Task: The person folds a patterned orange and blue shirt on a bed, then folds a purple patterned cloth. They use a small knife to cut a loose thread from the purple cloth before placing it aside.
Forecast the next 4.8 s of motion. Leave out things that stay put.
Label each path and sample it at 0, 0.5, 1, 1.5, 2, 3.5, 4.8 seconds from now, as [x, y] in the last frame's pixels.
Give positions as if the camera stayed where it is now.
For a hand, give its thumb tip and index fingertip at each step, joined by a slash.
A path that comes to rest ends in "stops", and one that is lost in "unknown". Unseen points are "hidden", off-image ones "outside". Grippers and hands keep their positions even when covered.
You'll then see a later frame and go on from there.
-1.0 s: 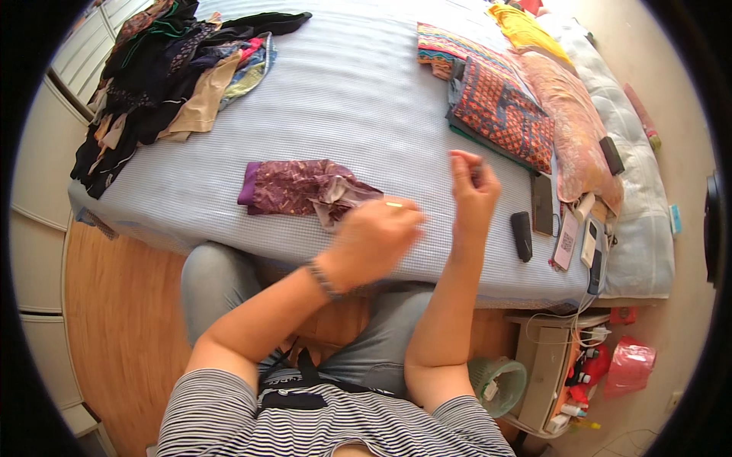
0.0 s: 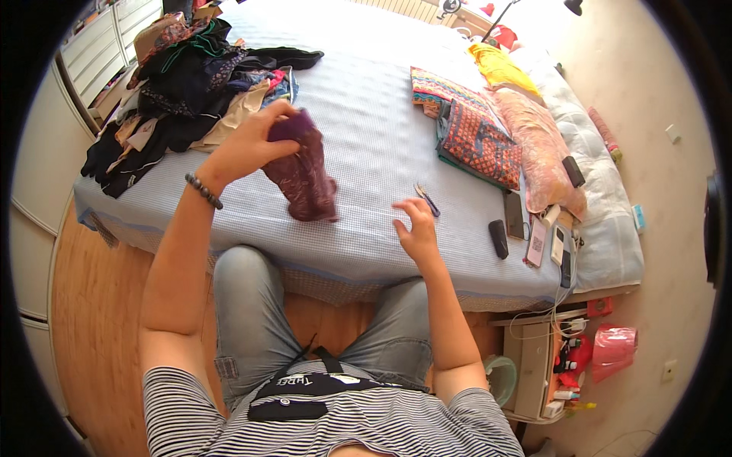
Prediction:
purple patterned cloth: [301, 167] [282, 173] [317, 200] [311, 205] [338, 202] [396, 113] [398, 113]
reddish multicolored patterned garment: [172, 38] [172, 38] [172, 38] [172, 38] [172, 38] [172, 38] [137, 36]
left hand: [295, 145]/[299, 120] [265, 120]/[275, 95] [272, 182]/[270, 171] [261, 190]/[260, 176] [343, 204]/[343, 184] [300, 172]/[301, 171] [118, 19]/[127, 16]
right hand: [390, 219]/[392, 200] [301, 242]/[295, 218] [377, 225]/[389, 210] [367, 233]/[364, 222] [386, 213]/[386, 208] [400, 115]/[400, 109] [374, 180]/[380, 171]

